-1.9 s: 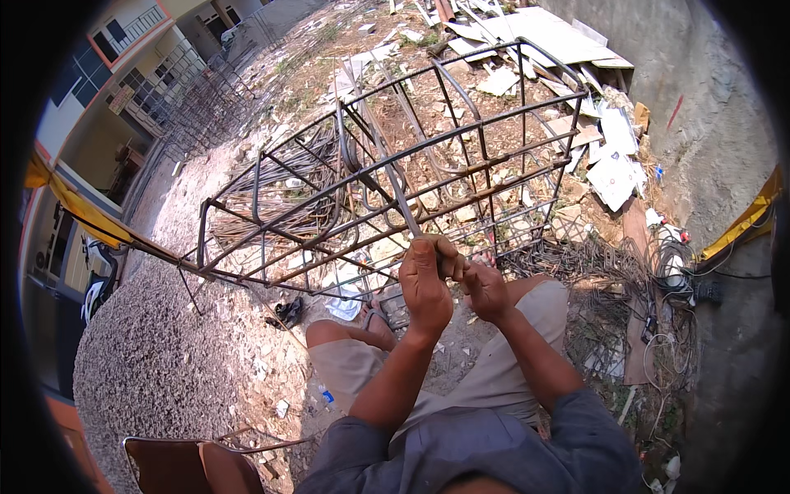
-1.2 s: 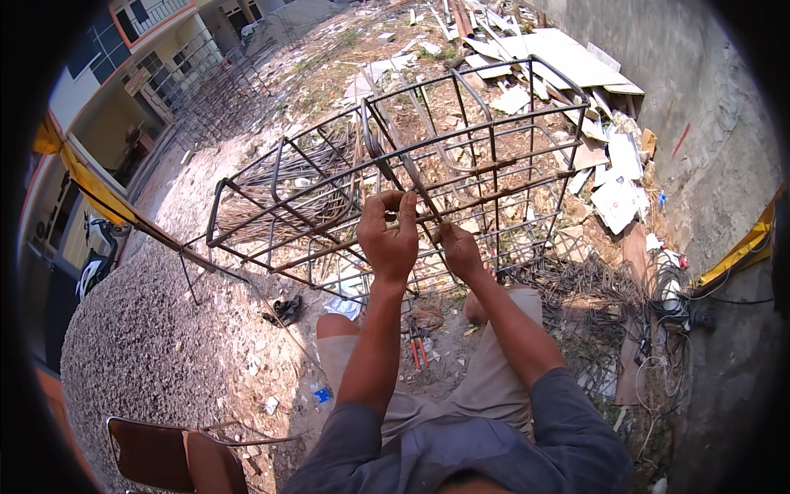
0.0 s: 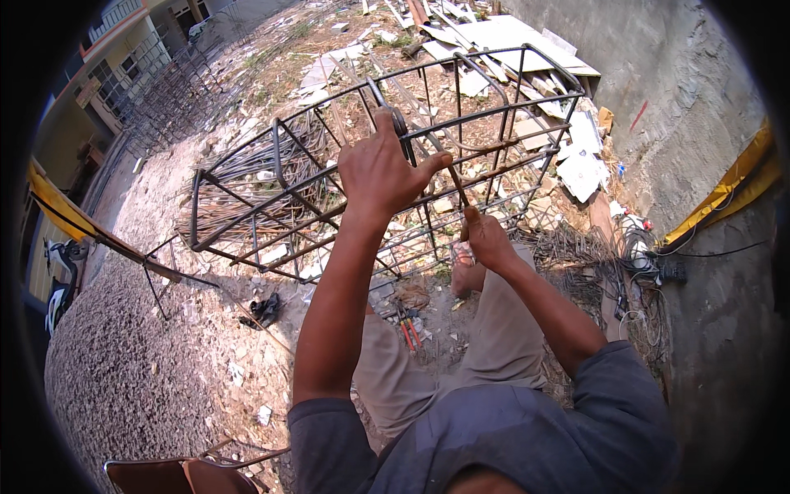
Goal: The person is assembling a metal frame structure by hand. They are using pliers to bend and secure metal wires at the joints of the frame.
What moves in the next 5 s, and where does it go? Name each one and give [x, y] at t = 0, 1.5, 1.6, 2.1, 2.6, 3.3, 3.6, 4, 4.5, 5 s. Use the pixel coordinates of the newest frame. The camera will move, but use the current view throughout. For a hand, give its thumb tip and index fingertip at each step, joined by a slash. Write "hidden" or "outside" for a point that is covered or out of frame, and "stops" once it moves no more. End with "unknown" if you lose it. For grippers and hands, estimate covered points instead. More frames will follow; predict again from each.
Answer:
long steel rebar with an L-shaped bent end: [449, 170] [450, 183] [450, 178] [451, 184] [440, 172] [415, 156] [417, 162] [423, 171] [419, 178] [426, 162]
left hand: [453, 163]/[376, 115] [412, 219]/[394, 228] [412, 218]/[390, 223] [422, 226]/[406, 233] [432, 209]/[434, 211] [441, 180]/[435, 173] [440, 175]/[445, 176] [436, 183]/[446, 181] [427, 188]/[437, 184] [417, 178]/[429, 169]
right hand: [468, 206]/[470, 238] [455, 115]/[460, 137] [425, 86]/[440, 104] [449, 96]/[445, 98] [440, 211]/[420, 215] [435, 205]/[428, 218] [457, 198]/[461, 209] [502, 167]/[513, 157] [553, 125]/[527, 127] [396, 25]/[379, 82]

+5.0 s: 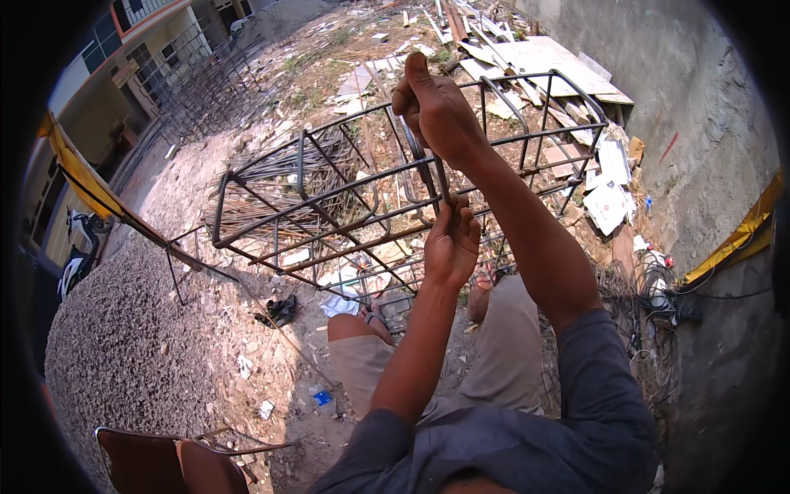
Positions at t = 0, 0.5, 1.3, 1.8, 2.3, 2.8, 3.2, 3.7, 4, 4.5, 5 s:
long steel rebar with an L-shaped bent end: [444, 191] [432, 185] [438, 199] [426, 195] [433, 209] [432, 197] [428, 197] [422, 194] [425, 195] [422, 204] [446, 228]
left hand: [437, 205]/[450, 197] [439, 196]/[453, 185] [445, 220]/[433, 211] [449, 209]/[431, 193] [460, 217]/[431, 190] [453, 210]/[430, 192] [456, 216]/[433, 191] [450, 209]/[431, 194] [452, 212]/[430, 191] [455, 219]/[433, 196] [447, 152]/[419, 140]
right hand: [419, 55]/[403, 111] [434, 111]/[412, 157] [511, 174]/[462, 193] [517, 120]/[465, 168] [514, 154]/[466, 188] [507, 167]/[463, 195] [483, 169]/[451, 208] [482, 158]/[447, 200] [493, 154]/[450, 200] [503, 195]/[455, 213] [494, 234]/[464, 243]

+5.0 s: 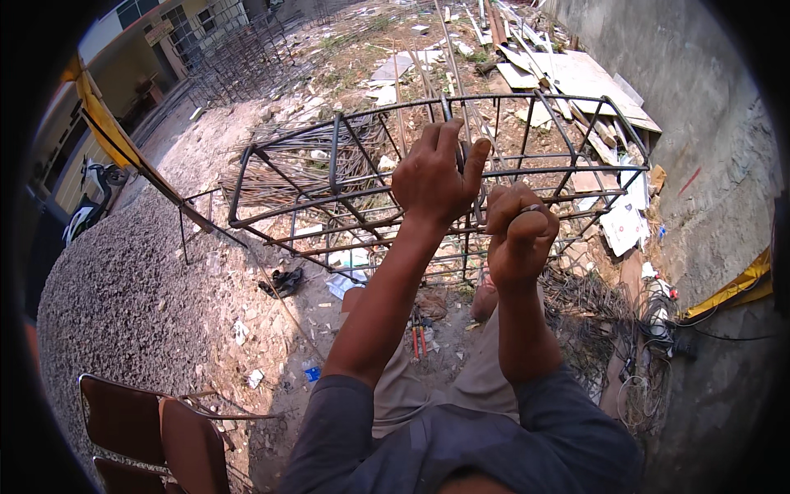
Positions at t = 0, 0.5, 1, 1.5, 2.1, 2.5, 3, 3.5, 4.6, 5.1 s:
long steel rebar with an L-shaped bent end: [478, 210] [513, 157] [474, 200] [457, 142] [479, 187] [477, 187] [471, 199] [470, 205] [509, 192] [514, 176]
left hand: [482, 142]/[455, 127] [473, 136]/[428, 92] [465, 148]/[445, 117] [464, 159]/[444, 125] [472, 159]/[448, 113] [469, 162]/[450, 115] [472, 163]/[448, 119] [475, 166]/[450, 116] [475, 190]/[453, 128] [482, 185]/[451, 132]
right hand: [526, 220]/[491, 230] [487, 208]/[480, 225] [499, 132]/[474, 161] [463, 136]/[462, 159] [536, 123]/[519, 160] [528, 133]/[511, 171] [530, 177]/[511, 207] [514, 189]/[495, 211] [403, 218]/[423, 209] [430, 180]/[435, 180]

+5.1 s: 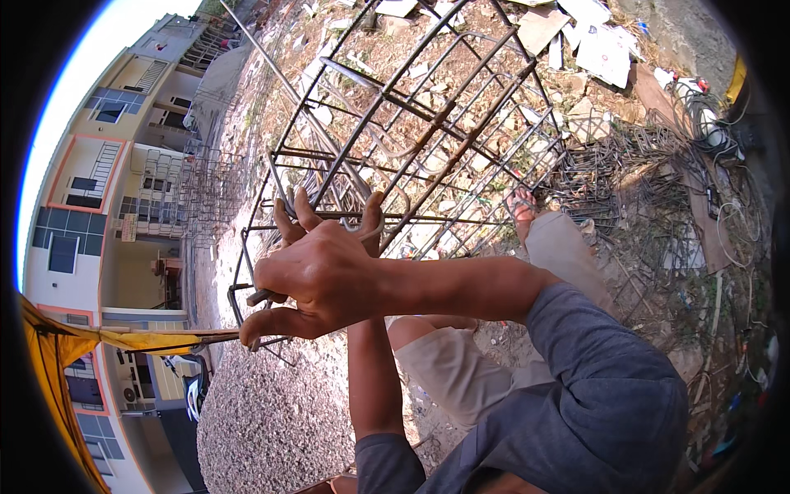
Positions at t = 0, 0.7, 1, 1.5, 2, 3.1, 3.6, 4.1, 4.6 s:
long steel rebar with an L-shaped bent end: [364, 198] [379, 203] [386, 207] [393, 207] [374, 212] [336, 191] [349, 235] [394, 217] [344, 193]
left hand: [384, 193]/[299, 197] [374, 197]/[309, 208] [357, 220]/[309, 221] [365, 171]/[357, 171] [363, 167]/[345, 183] [368, 188]/[344, 213] [300, 232]/[290, 226] [377, 286]/[371, 266] [394, 280]/[396, 262]
right hand: [255, 345]/[291, 295] [275, 400]/[297, 318] [269, 392]/[305, 344] [285, 385]/[329, 339] [279, 391]/[307, 355] [327, 414]/[351, 366] [265, 350]/[294, 330] [332, 359]/[343, 335] [315, 291]/[316, 272]

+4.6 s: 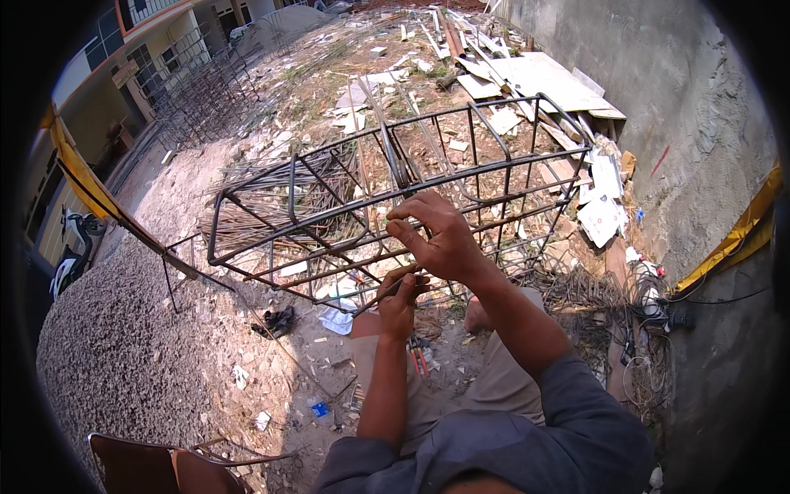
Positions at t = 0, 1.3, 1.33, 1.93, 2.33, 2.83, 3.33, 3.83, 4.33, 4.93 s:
long steel rebar with an L-shaped bent end: [413, 185] [419, 195] [418, 192] [475, 168] [516, 162] [476, 164] [452, 171] stops
left hand: [403, 276]/[409, 264] [360, 229]/[367, 223] [356, 228]/[363, 220] [424, 195]/[426, 191] [465, 181]/[465, 186] [414, 192]/[418, 196] [391, 194]/[395, 200] [381, 191]/[390, 182] [377, 196]/[391, 186] [376, 199]/[386, 183]
right hand: [388, 232]/[393, 219] [397, 144]/[417, 145] [397, 144]/[416, 145] [451, 123]/[465, 129] [489, 118]/[498, 126] [450, 126]/[459, 135] [433, 135]/[438, 137] [437, 138]/[446, 142] [435, 137]/[448, 139] [435, 146]/[447, 148]

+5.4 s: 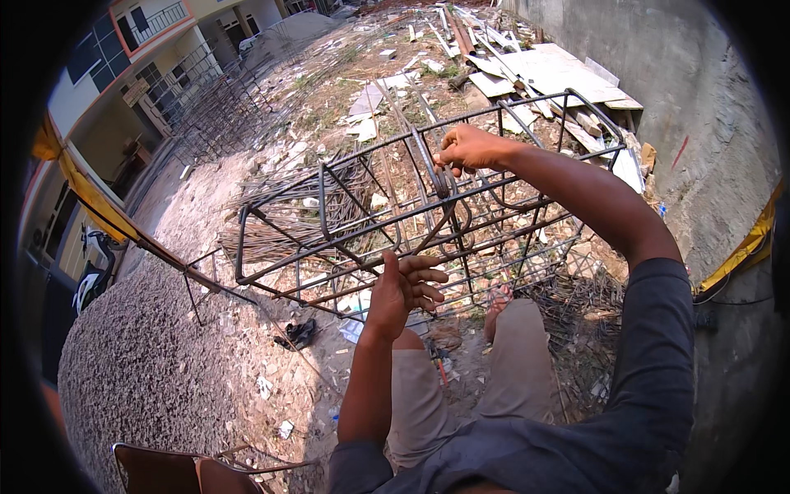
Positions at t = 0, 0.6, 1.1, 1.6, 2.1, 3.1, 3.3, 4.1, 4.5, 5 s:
long steel rebar with an L-shaped bent end: [452, 201] [448, 203] [447, 194] [455, 188] [454, 193] [451, 189] [451, 188] [438, 191] [410, 180] [412, 180]
left hand: [389, 251]/[428, 264] [435, 231]/[408, 198] [422, 229]/[400, 221] [432, 219]/[409, 218] [435, 223]/[409, 218] [437, 216]/[406, 220] [439, 216]/[408, 220] [427, 199]/[398, 199] [414, 169]/[398, 163] [411, 167]/[396, 159]
right hand: [435, 159]/[440, 166] [431, 155]/[437, 164] [431, 167]/[439, 172] [440, 171]/[451, 172] [442, 170]/[451, 173] [434, 163]/[446, 164] [434, 166]/[449, 168] [508, 250]/[505, 249] [452, 358]/[454, 360] [449, 338]/[448, 341]

